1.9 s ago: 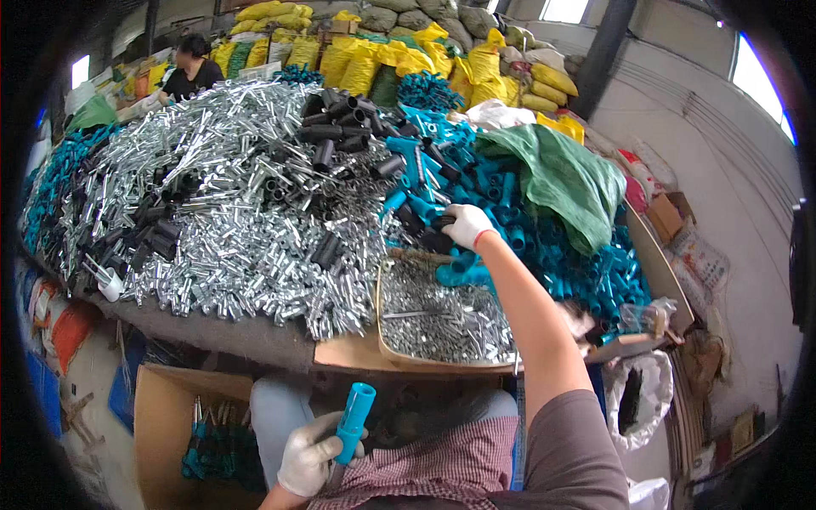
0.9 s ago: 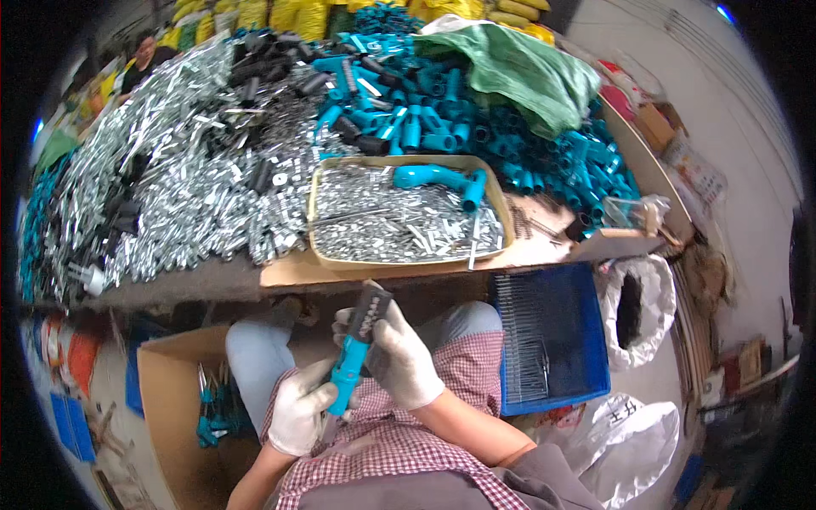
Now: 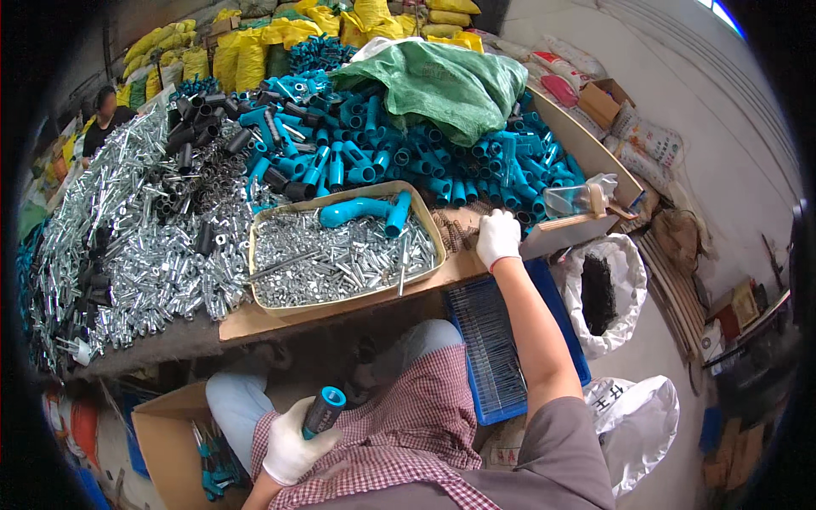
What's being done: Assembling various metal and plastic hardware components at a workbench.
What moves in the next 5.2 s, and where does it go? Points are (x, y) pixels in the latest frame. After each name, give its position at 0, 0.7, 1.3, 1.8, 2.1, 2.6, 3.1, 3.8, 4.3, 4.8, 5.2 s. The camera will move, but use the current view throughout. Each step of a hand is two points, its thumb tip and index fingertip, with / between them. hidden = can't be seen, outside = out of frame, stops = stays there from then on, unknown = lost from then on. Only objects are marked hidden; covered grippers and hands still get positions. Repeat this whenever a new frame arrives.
teal plastic tube with metal barrel: (310, 432) (288, 423) (276, 414) (284, 442) (271, 449) (251, 443) (272, 470) (286, 456) (292, 458) (298, 459) (303, 461)
black plastic grip sleeve: (323, 413) (304, 403) (288, 391) (289, 400) (279, 408) (278, 425) (299, 452) (311, 446) (319, 442) (277, 411) (320, 450)
metal coil spring: hidden hidden (303, 356) (301, 366) (293, 375) (304, 411) hidden hidden hidden hidden hidden
teal pistol-grip handle: (356, 210) (356, 210) (368, 188) (381, 167) (378, 325) (357, 382) (337, 378) (373, 411) (356, 408) (294, 379) (361, 427)
left hand: (340, 433)/(319, 402) (318, 424)/(296, 386) (305, 417)/(287, 384) (271, 418)/(295, 395) (266, 430)/(282, 399) (279, 449)/(266, 415) (283, 453)/(306, 458) (304, 466)/(294, 439) (315, 457)/(303, 439) (292, 424)/(282, 417) (323, 468)/(311, 455)
right hand: (487, 229)/(487, 226) (303, 381)/(297, 365) (318, 229)/(344, 213) (382, 168)/(386, 148) (354, 331)/(346, 294) (339, 403)/(317, 376) (351, 441)/(320, 442) (352, 335)/(329, 327) (328, 394)/(308, 372) (320, 409)/(297, 383) (333, 380)/(321, 364)

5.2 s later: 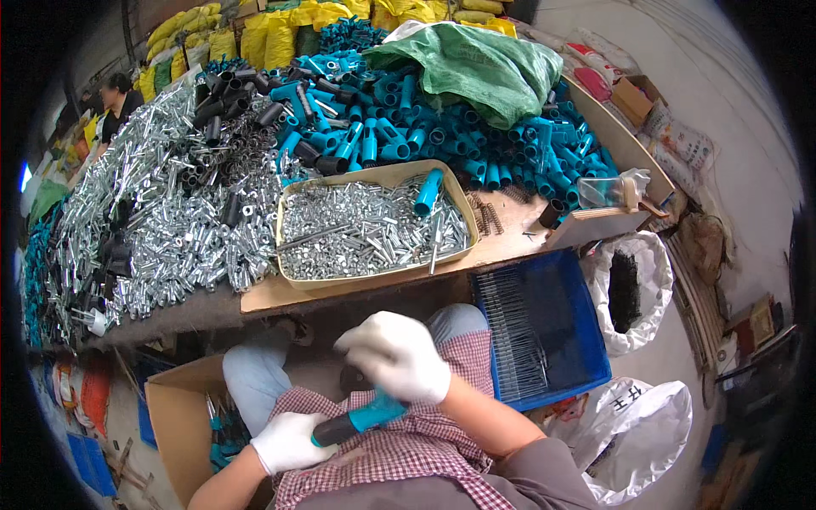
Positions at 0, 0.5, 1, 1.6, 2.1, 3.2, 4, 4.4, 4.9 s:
teal plastic tube with metal barrel: (316, 440) (308, 411) (341, 372) (371, 359) (391, 299) (343, 332) (363, 339) (383, 348) (337, 351)
black plastic grip sleeve: (335, 430) (326, 400) (377, 381) (399, 375) (395, 345) (351, 371) (362, 384) (379, 394) hidden
teal pistol-grip handle: (380, 409) (362, 370) (409, 423) (403, 417) (389, 410) (345, 434) (346, 432) (351, 433) (384, 395)
long thin metal rod: (316, 235) (316, 235) (316, 235) hidden hidden (334, 378) (321, 284) (310, 251) (310, 251)
left hand: (336, 449)/(325, 435) (335, 431)/(325, 416) (307, 270)/(308, 260) (328, 227)/(324, 224) (313, 263)/(313, 246) (333, 383)/(337, 392) (322, 297)/(324, 284) (280, 247)/(277, 237) (239, 256)/(233, 246)
right hand: (356, 358)/(345, 341) (368, 393)/(362, 339) (357, 398)/(358, 364) (379, 386)/(377, 355) (389, 330)/(383, 317) (326, 387)/(332, 336) (352, 366)/(349, 348) (379, 359)/(363, 344) (326, 363)/(322, 320)

